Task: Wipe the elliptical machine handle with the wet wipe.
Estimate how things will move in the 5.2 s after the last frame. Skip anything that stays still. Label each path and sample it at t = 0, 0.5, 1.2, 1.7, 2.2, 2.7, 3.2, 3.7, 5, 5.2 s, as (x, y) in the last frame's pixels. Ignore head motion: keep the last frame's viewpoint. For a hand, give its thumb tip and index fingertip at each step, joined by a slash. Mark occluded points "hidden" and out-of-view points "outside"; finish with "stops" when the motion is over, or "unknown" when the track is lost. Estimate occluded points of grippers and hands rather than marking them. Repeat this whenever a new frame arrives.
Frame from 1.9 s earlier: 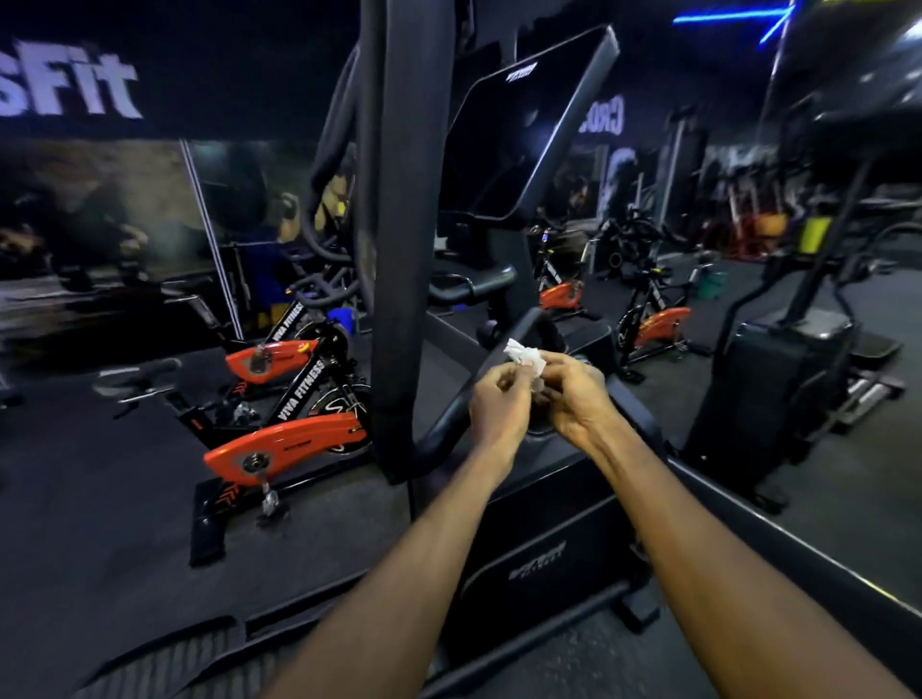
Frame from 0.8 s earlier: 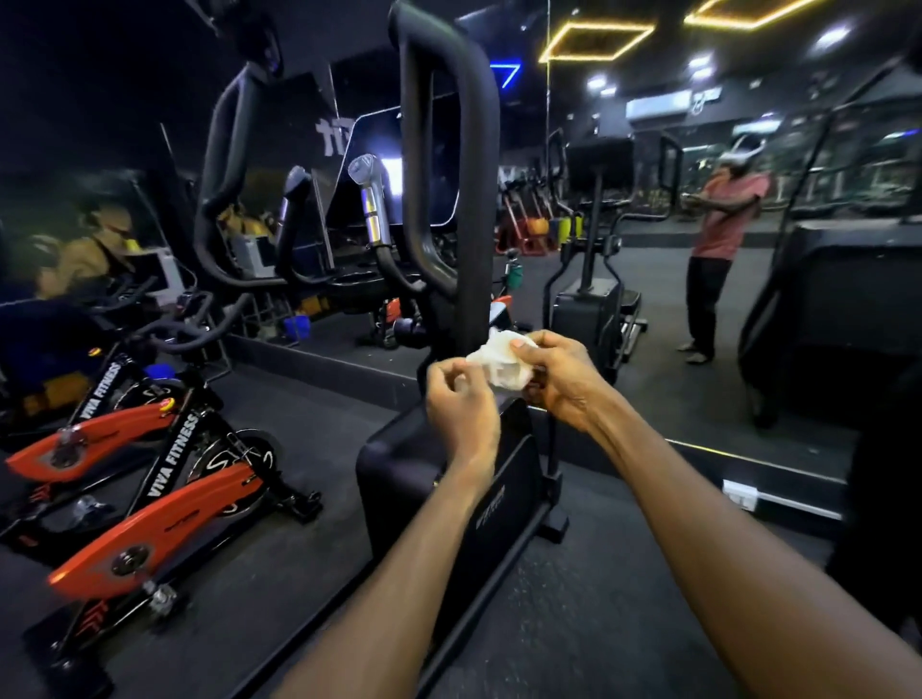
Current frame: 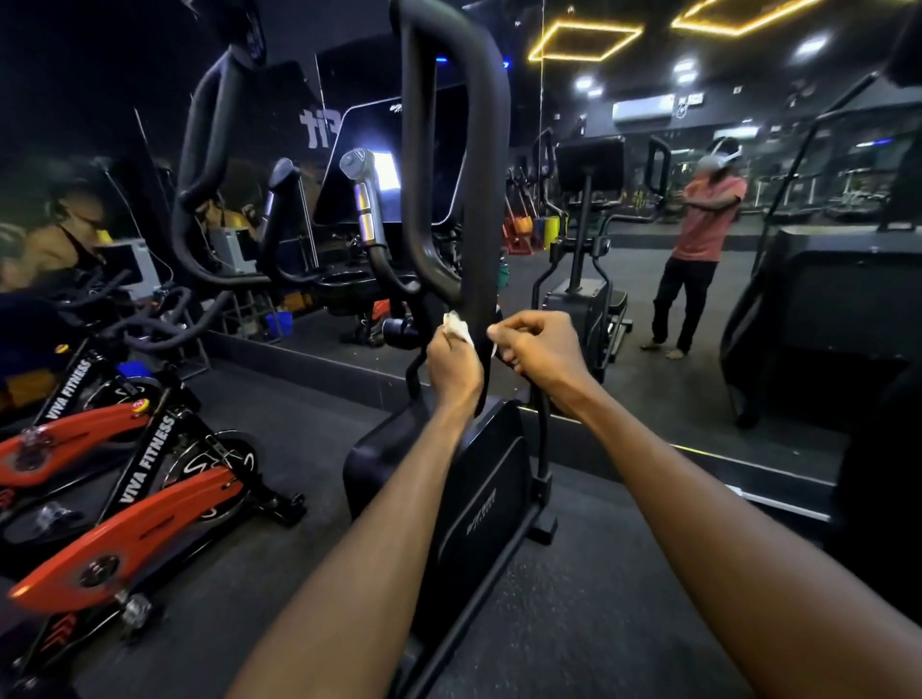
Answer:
white wet wipe: (457, 329) (467, 352) (469, 359) (467, 389) (477, 394) (463, 373) (471, 350) (468, 329) (421, 322) (413, 324)
left hand: (444, 318)/(459, 324) (456, 346)/(476, 343) (461, 368)/(484, 375) (460, 412)/(474, 380) (457, 420)/(476, 378) (461, 416)/(480, 371) (457, 378)/(477, 346) (455, 353)/(469, 320) (431, 332)/(430, 323) (420, 328)/(413, 325)
right hand: (493, 325)/(492, 333) (507, 295)/(496, 310) (475, 314)/(478, 331) (477, 320)/(478, 340) (486, 337)/(477, 362) (411, 361)/(418, 349) (444, 391)/(465, 367) (448, 364)/(478, 335) (420, 320)/(426, 326) (421, 321)/(419, 327)

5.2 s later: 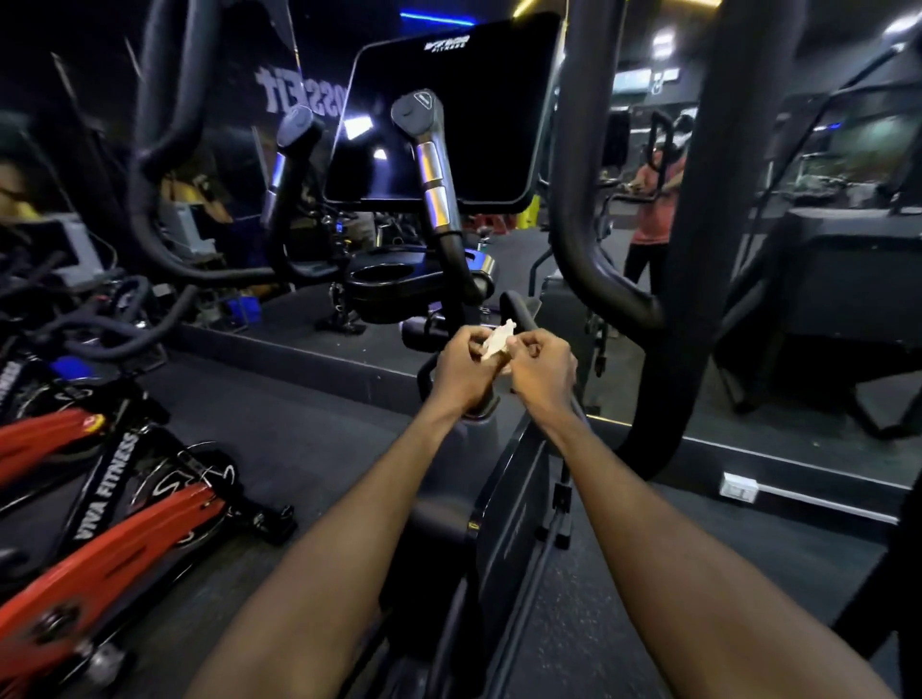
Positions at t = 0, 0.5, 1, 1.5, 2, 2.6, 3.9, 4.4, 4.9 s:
white wet wipe: (497, 340) (455, 259) (432, 194) (436, 170) (419, 196) (410, 172) (413, 95) (427, 80) (424, 120)
left hand: (509, 347)/(493, 341) (414, 250)/(424, 259) (388, 146)/(404, 165) (423, 163)/(432, 155) (380, 144)/(385, 131) (377, 79)/(391, 93) (361, 73)/(377, 90) (359, 72)/(381, 92) (337, 74)/(360, 93)
right hand: (511, 337)/(507, 345) (475, 272)/(475, 290) (452, 223)/(461, 217) (433, 190)/(440, 188) (422, 162)/(442, 187) (433, 91)/(422, 150) (399, 117)/(428, 94) (400, 135)/(414, 76) (419, 85)/(416, 135)

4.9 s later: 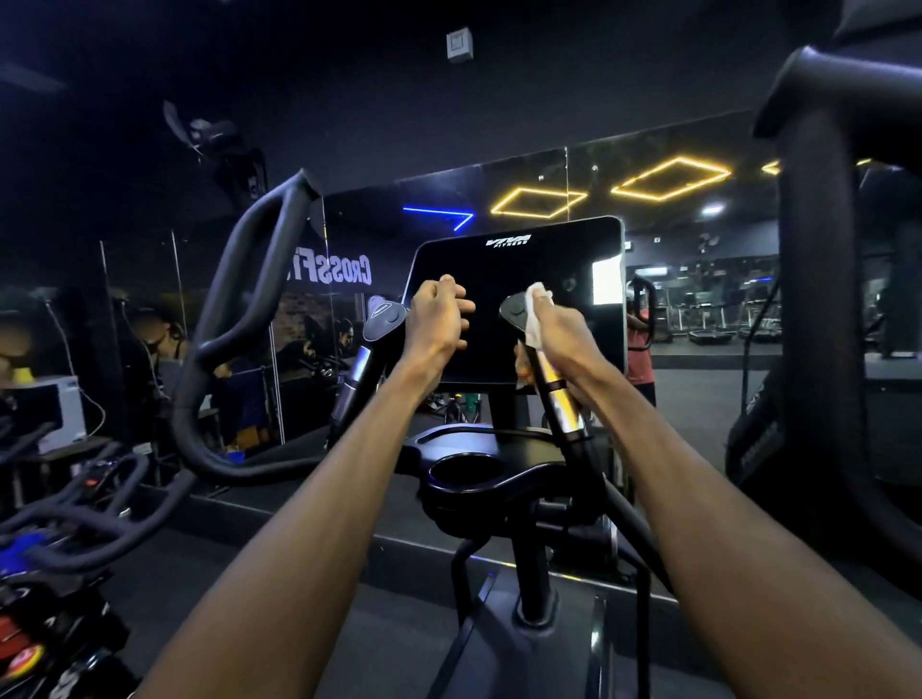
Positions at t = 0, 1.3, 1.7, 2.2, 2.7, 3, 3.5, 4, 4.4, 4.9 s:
white wet wipe: (533, 317) (563, 380) (584, 457) (594, 486) (571, 452) (570, 485) (576, 459) (623, 528) (575, 508) (513, 488)
left hand: (444, 277)/(464, 293) (511, 311)/(547, 331) (513, 330)/(564, 349) (511, 329)/(563, 353) (512, 326)/(559, 354) (514, 325)/(558, 352) (520, 398)/(533, 418) (577, 507)/(580, 504) (539, 493)/(555, 495) (460, 502)/(505, 526)
right hand: (532, 287)/(519, 329) (574, 372)/(542, 422) (596, 439)/(559, 464) (592, 477)/(561, 494) (552, 464)/(560, 458) (544, 460)/(547, 456) (552, 462)/(562, 457) (610, 512)/(601, 499) (600, 480)/(561, 474) (537, 449)/(494, 464)

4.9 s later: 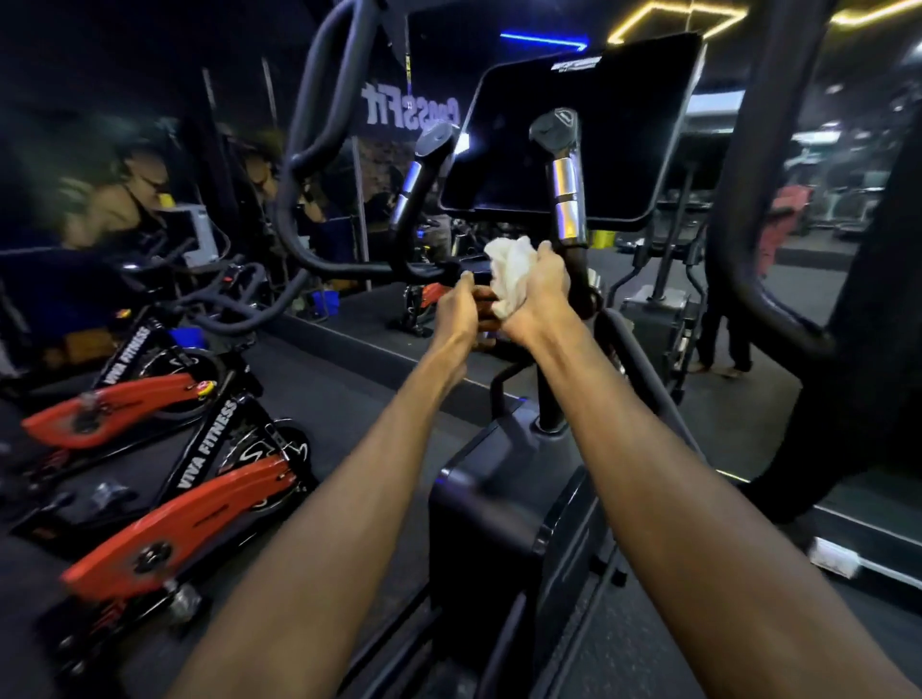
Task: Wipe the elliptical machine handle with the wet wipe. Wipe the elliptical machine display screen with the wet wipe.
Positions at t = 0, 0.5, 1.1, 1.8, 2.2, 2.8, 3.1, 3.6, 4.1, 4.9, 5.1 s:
white wet wipe: (509, 274) (314, 403) hidden hidden hidden outside outside outside (94, 301) (362, 208) (399, 195)
left hand: (465, 276)/(497, 298) (281, 395)/(282, 411) unknown
right hand: (531, 245)/(497, 254) (315, 410)/(304, 389) unknown

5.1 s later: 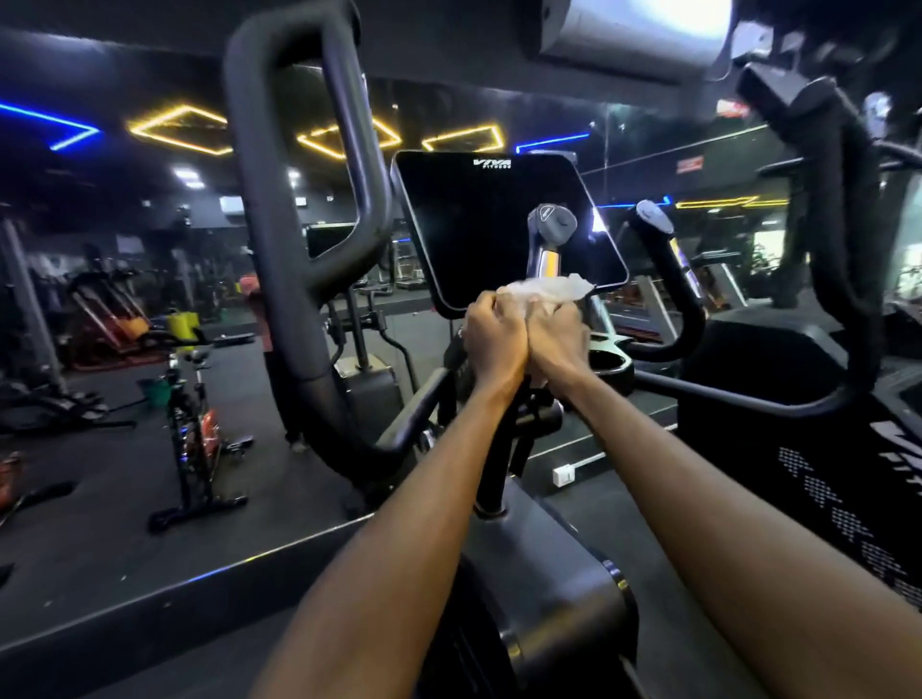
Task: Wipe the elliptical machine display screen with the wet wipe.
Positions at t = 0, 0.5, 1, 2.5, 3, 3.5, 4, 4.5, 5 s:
white wet wipe: (547, 291) (531, 322) (544, 255) (522, 244) (544, 219) (548, 220) (515, 234) (531, 239) (532, 333)
left hand: (500, 293)/(512, 311) (482, 316)/(503, 325) (505, 323)/(522, 326) (519, 276)/(539, 280) (491, 267)/(501, 282) (487, 267)/(495, 276) (494, 273)/(502, 280) (472, 270)/(491, 289) (501, 246)/(524, 270)
right hand: (546, 296)/(551, 312) (530, 253)/(514, 294) (521, 257)/(564, 247) (513, 236)/(518, 245) (546, 187)/(529, 210) (549, 201)/(540, 217) (517, 203)/(510, 216) (523, 271)/(548, 226) (539, 301)/(518, 326)

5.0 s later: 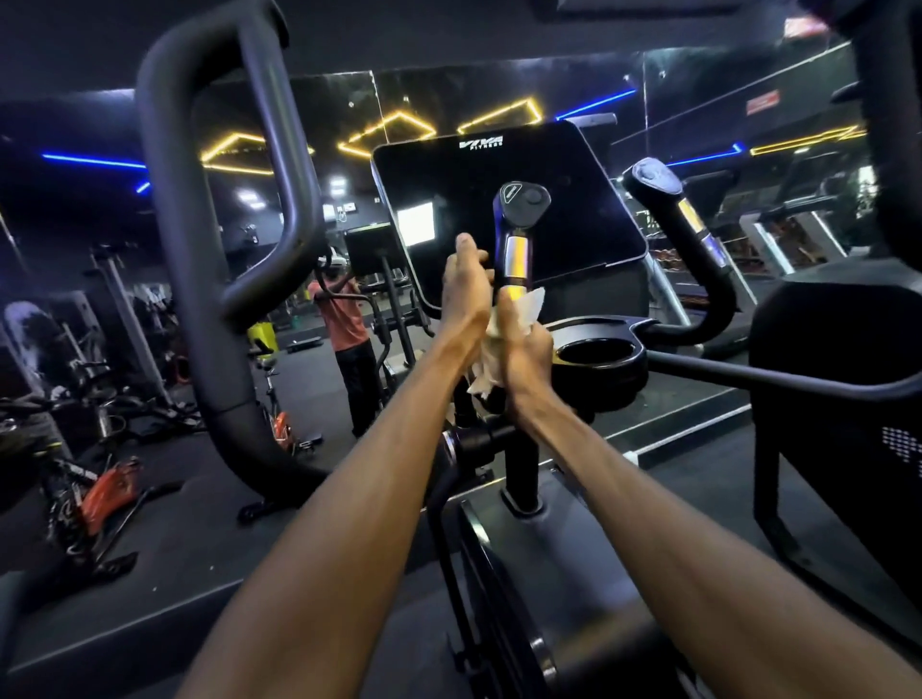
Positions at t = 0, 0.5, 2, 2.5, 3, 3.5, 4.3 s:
white wet wipe: (504, 334) (507, 370) (523, 420) (519, 378) (517, 335) (476, 347) (489, 385)
left hand: (460, 240)/(495, 263) (500, 235)/(515, 259) (541, 334)/(496, 323) (498, 344)/(489, 355) (498, 342)/(497, 342) (486, 338)/(515, 361) (475, 378)/(508, 380)
right hand: (508, 297)/(488, 327) (518, 343)/(490, 361) (487, 394)/(511, 347) (512, 378)/(523, 355) (512, 353)/(533, 347) (511, 280)/(524, 289) (488, 274)/(504, 280)

